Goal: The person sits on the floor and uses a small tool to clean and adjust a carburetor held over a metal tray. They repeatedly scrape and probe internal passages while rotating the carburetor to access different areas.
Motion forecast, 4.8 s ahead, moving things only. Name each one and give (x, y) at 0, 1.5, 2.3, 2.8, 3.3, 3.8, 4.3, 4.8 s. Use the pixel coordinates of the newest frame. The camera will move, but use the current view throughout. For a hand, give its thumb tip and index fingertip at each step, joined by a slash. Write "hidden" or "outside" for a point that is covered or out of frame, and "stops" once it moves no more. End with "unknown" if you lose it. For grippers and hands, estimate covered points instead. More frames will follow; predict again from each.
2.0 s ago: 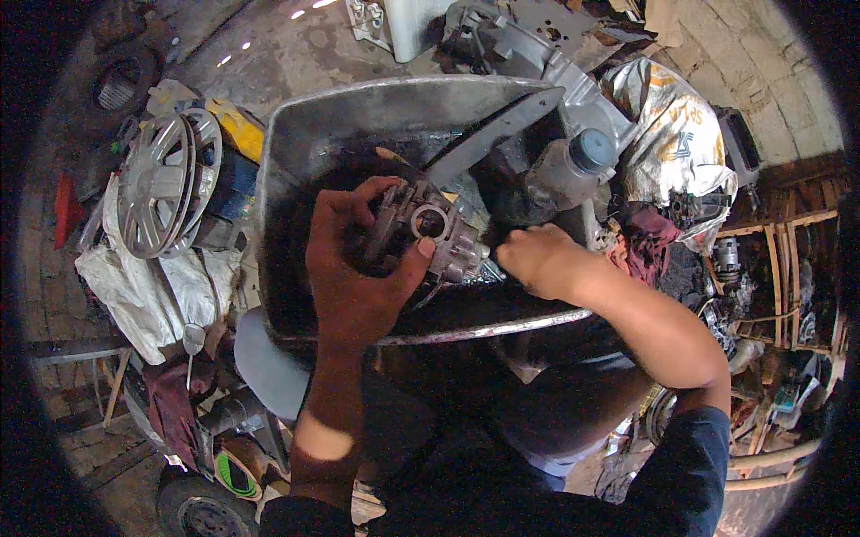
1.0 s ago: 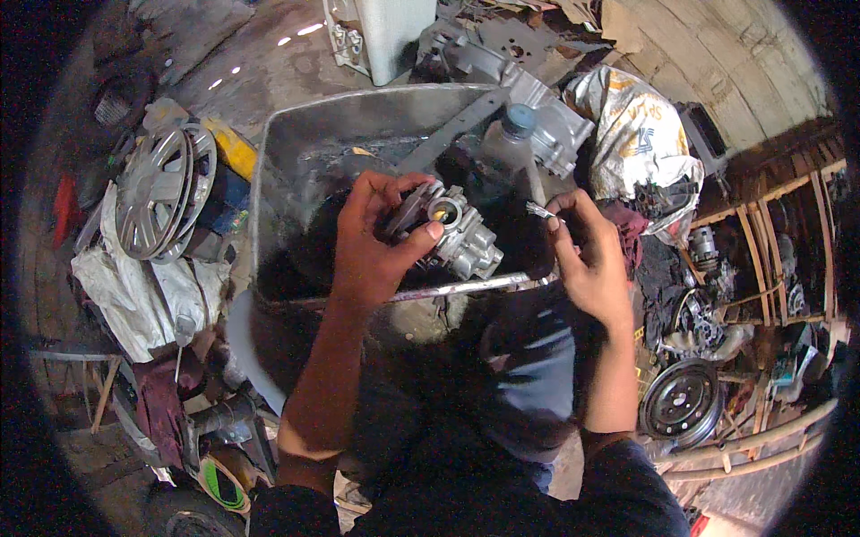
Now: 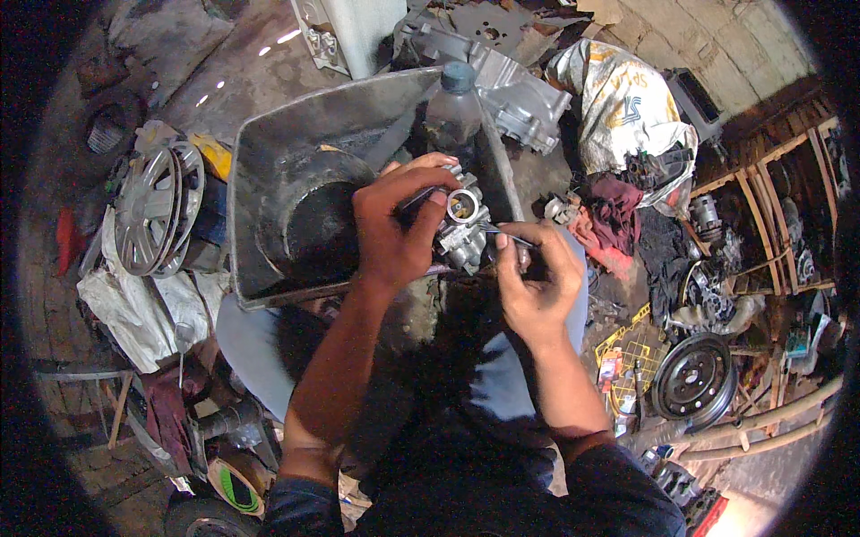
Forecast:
small thin cleaning brush: (513, 239) (508, 217) (494, 247) (494, 239) (502, 221) (495, 232) (492, 236) (517, 218)
left hand: (444, 193)/(450, 180) (430, 201)/(441, 182) stops
right hand: (503, 237)/(508, 230) (501, 227)/(508, 220) (484, 242)/(489, 229) (491, 234)/(494, 219) (490, 233)/(497, 216) (487, 233)/(492, 221) (489, 236)/(493, 223) (509, 219)/(515, 210)

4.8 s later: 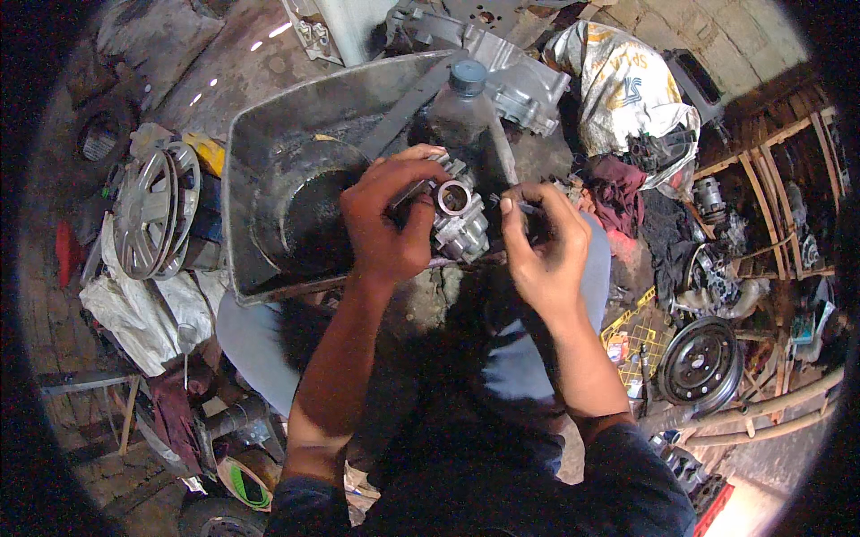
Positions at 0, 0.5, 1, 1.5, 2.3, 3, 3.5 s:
small thin cleaning brush: (516, 204) (505, 206) (508, 194) (516, 203) (501, 236) (496, 235) (500, 225)
right hand: (508, 205)/(514, 195) (497, 210)/(503, 203) (505, 196)/(507, 187) (518, 210)/(515, 191) (492, 236)/(501, 226) (492, 229)/(501, 223) (492, 226)/(503, 217)

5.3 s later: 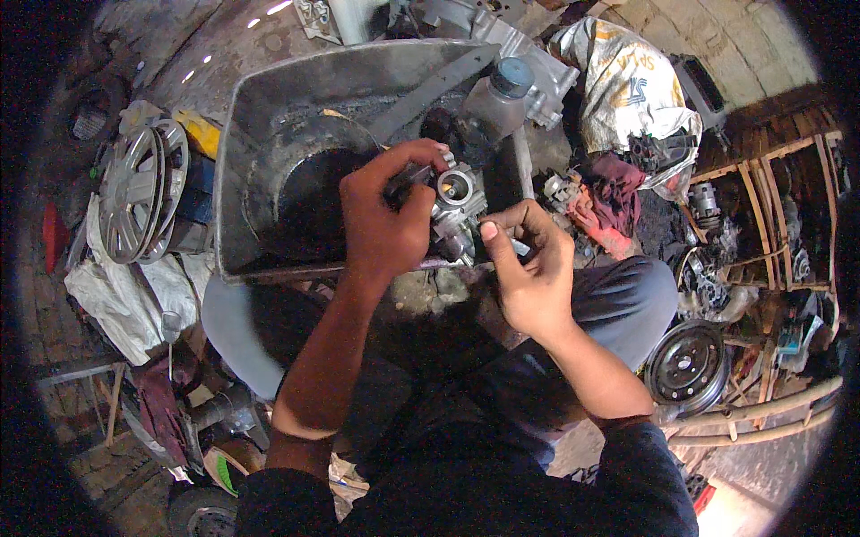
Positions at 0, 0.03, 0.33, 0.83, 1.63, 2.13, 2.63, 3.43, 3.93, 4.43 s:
small thin cleaning brush: (511, 242) (511, 239) (508, 242) (507, 244) (516, 228) (496, 234) (504, 234) (496, 242) (502, 245) (491, 251)
left hand: (418, 185)/(436, 165) (418, 184)/(435, 165) (423, 184)/(438, 164) (422, 184)/(434, 163) (420, 182)/(434, 164) (422, 177)/(434, 162) (426, 175)/(435, 163) (436, 171)/(436, 162) stops
right hand: (486, 224)/(492, 234) (486, 223)/(492, 234) (488, 227)/(492, 233) (485, 228)/(489, 235) (510, 219)/(510, 222) (494, 249)/(493, 229) (503, 233)/(504, 230) (488, 249)/(488, 235) (494, 253)/(493, 228) (486, 256)/(483, 234)

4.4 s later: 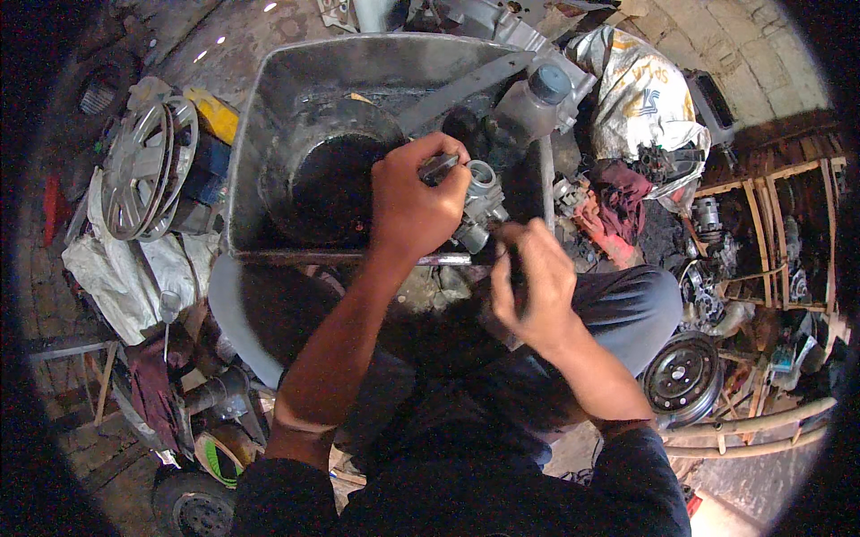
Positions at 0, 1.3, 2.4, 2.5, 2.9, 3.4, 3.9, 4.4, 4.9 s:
silver metal carburetor: (472, 199) (473, 200) (504, 208) (504, 208) (507, 206) (510, 208) (506, 203) (504, 203) (530, 216)
small thin cleaning brush: (509, 247) (542, 236) (558, 249) (568, 243) (574, 237) (578, 246) (584, 235) (557, 251) (581, 272)
left hand: (460, 165)/(460, 157) (456, 160)/(457, 155) (504, 207)/(494, 155) (511, 242)/(502, 155) (500, 256)/(520, 157) (511, 262)/(538, 179) (507, 206)/(487, 135) (489, 182)/(485, 148) (526, 188)/(520, 155)
right hand: (502, 251)/(503, 230) (532, 239)/(533, 203) (521, 253)/(559, 205) (528, 252)/(565, 202) (570, 235)/(572, 208) (575, 246)/(578, 211) (580, 238)/(576, 203) (525, 255)/(563, 209) (539, 266)/(586, 233)

